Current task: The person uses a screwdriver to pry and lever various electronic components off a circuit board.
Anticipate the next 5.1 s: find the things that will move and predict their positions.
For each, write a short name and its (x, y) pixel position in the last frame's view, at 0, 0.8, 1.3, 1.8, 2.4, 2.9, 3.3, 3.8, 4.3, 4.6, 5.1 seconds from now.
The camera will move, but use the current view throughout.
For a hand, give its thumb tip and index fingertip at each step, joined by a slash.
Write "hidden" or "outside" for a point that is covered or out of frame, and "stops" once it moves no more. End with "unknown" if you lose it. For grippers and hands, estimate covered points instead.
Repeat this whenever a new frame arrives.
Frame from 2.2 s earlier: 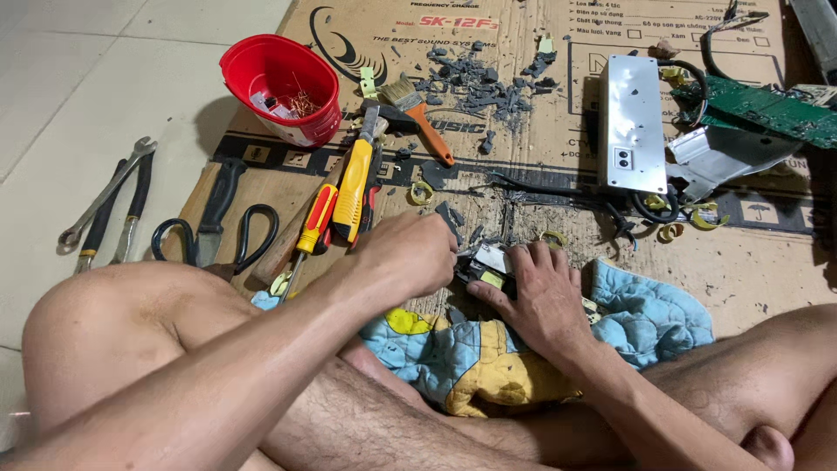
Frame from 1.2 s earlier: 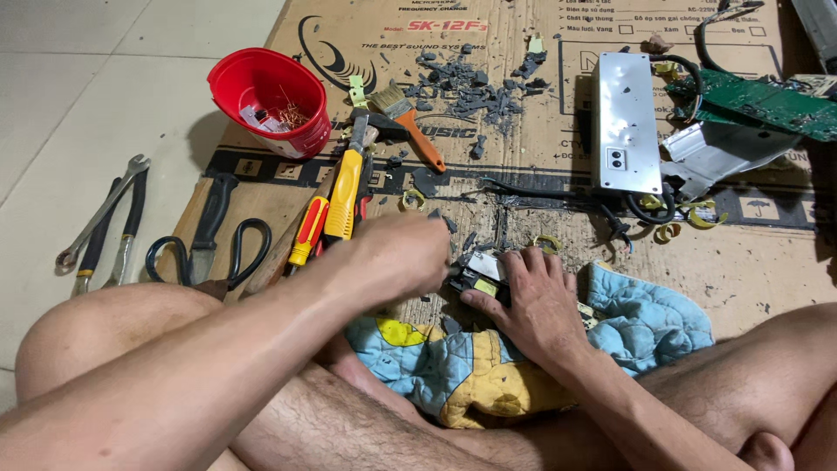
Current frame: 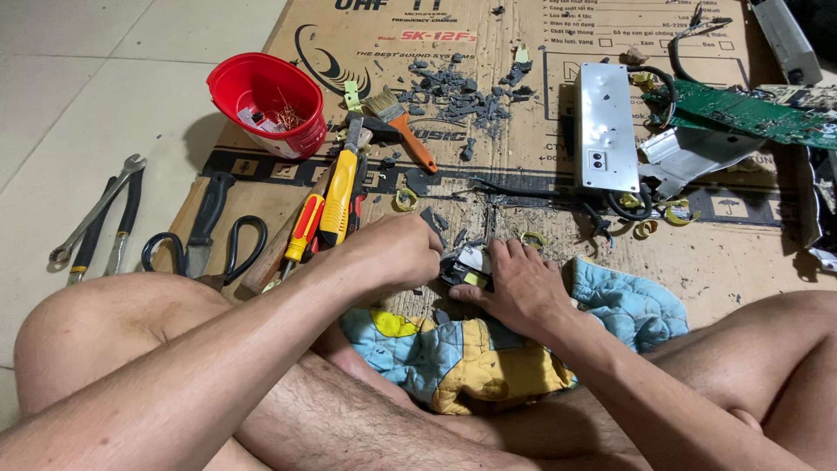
circuit board with black components: (479, 270) (476, 267) (481, 266) (479, 268) (478, 266) (477, 254) (464, 266) (481, 298) (481, 298) (478, 285) (482, 278)
amber-handled screwdriver: hidden (430, 271) hidden hidden hidden hidden (407, 295) (419, 296) (423, 286) (441, 281) hidden
left hand: (431, 254)/(449, 265) (423, 248)/(423, 269) (452, 247)/(446, 260) (446, 252)/(441, 256) (444, 261)/(438, 262) (483, 287)/(476, 290) (402, 315)/(404, 329) (414, 311)/(426, 313) (410, 299)/(422, 306) (428, 303)/(439, 306) (440, 309)/(459, 288)
right hand: (446, 289)/(492, 258) (449, 291)/(491, 261) (449, 293)/(488, 266) (451, 293)/(489, 264) (450, 289)/(493, 266) (486, 294)/(493, 264) (444, 276)/(470, 244) (437, 255)/(454, 252) (520, 207)/(555, 191) (469, 303)/(509, 271) (472, 306)/(512, 275)

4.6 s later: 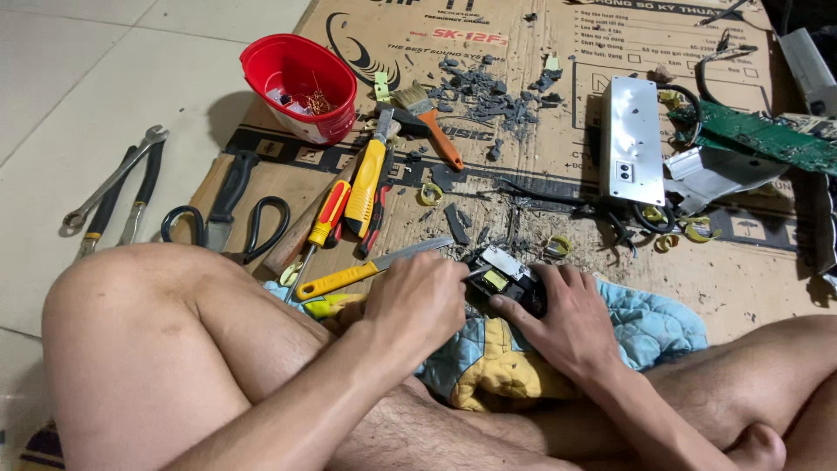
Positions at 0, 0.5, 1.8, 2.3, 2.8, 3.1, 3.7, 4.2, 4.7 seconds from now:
circuit board with black components: (510, 280) (510, 275) (543, 261) (549, 257) (552, 261) (533, 277) (522, 273) (513, 270) (535, 277)
amber-handled screwdriver: (467, 275) hidden (480, 271) (492, 273) (506, 275) (514, 276) hidden hidden hidden
left hand: (453, 295)/(461, 300) (464, 303)/(482, 284) (480, 294)/(472, 300) (509, 290)/(496, 301) (521, 281)/(499, 296) (520, 283)/(492, 308) (541, 281)/(514, 285) (542, 298)/(551, 311) (519, 298)/(494, 310)
right hand: (493, 299)/(532, 271) (492, 303)/(531, 277) (519, 271)/(561, 282) (515, 271)/(560, 280) (522, 273)/(562, 296) (509, 322)/(554, 328) (524, 315)/(546, 325) (540, 315)/(556, 322) (514, 315)/(553, 320)

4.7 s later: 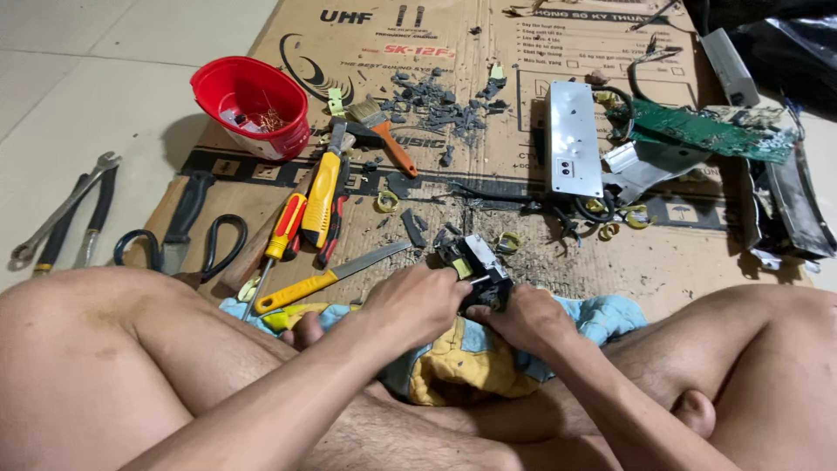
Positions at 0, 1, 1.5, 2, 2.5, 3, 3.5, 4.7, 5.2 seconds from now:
circuit board with black components: (479, 271) (473, 268) (470, 266) (480, 273) (484, 274) (480, 262) (490, 271) (488, 227) (481, 231)
amber-handled screwdriver: hidden hidden hidden (447, 293) (459, 287) (444, 285) (350, 264) stops
left hand: (466, 292)/(447, 307) (458, 340)/(538, 307) (477, 314)/(461, 333) (447, 304)/(441, 330) (465, 306)/(456, 320) (453, 276)/(460, 314) (347, 263)/(341, 266) (338, 242)/(320, 229) (321, 238)/(320, 221)
right hand: (468, 311)/(508, 313) (539, 305)/(555, 301) (478, 296)/(491, 290) (457, 308)/(483, 282) (485, 302)/(484, 289) (475, 289)/(487, 268) (494, 286)/(492, 277) (507, 280)/(516, 259) (459, 258)/(484, 220)

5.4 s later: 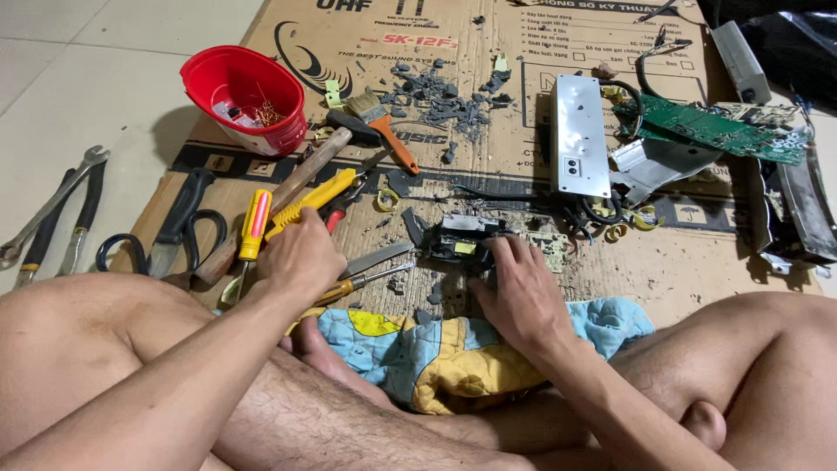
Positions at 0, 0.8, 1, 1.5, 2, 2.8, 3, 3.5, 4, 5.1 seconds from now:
circuit board with black components: (494, 245) (484, 243) (486, 251) (484, 249) (484, 249) (483, 261) (480, 263) (479, 261) (477, 263) (482, 258)
red and black pliers: (336, 216) (338, 245) (382, 256) (429, 238) (439, 226) (409, 251) (403, 268) (424, 267) (428, 269) (400, 294)
yellow utility knife: (320, 195) (346, 179) stops
left hand: (332, 255)/(314, 235) (359, 274)/(378, 247) (353, 280)/(376, 246) (385, 264)/(393, 232) (380, 256)/(397, 215) (350, 272)/(354, 259) (354, 282)/(357, 267) (362, 286)/(367, 244) (367, 278)/(371, 231) (405, 283)/(396, 273)
right hand: (474, 283)/(485, 249) (477, 276)/(506, 232) (482, 276)/(514, 251) (480, 264)/(507, 252) (477, 253)/(508, 250) (481, 265)/(507, 258) (481, 272)/(509, 264) (479, 268)/(507, 259) stops

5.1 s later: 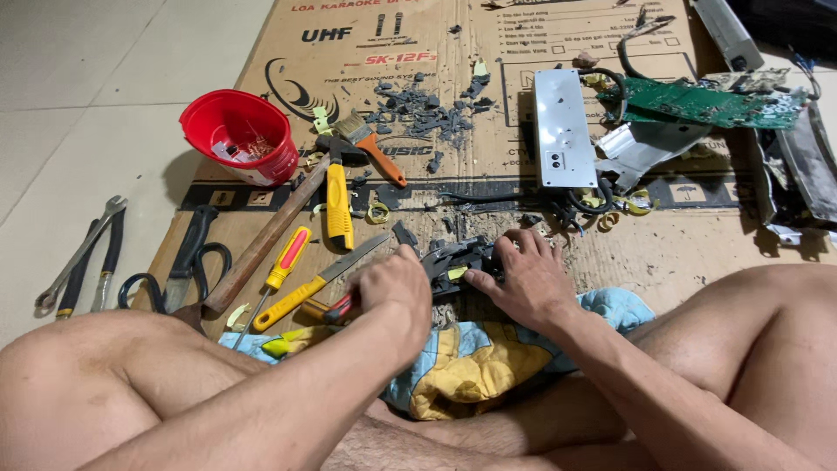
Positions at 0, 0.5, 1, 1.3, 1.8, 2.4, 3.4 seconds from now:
circuit board with black components: (476, 262) (479, 258) (479, 244) (503, 253) (493, 270) (485, 277) (518, 264)
red and black pliers: (345, 305) (396, 308) (356, 280) (423, 380) (387, 351) (375, 351) (387, 344)
left hand: (400, 293)/(391, 284) (426, 284)/(409, 270) (397, 262)/(406, 270) (443, 345)/(429, 338) (410, 350)/(409, 341) (402, 366)/(396, 363) (420, 345)/(407, 344)
right hand: (468, 270)/(498, 264) (467, 264)/(494, 264) (485, 252)/(520, 280) (482, 263)/(516, 271) (496, 254)/(519, 268) (504, 263)/(522, 281) (538, 244)/(503, 268)

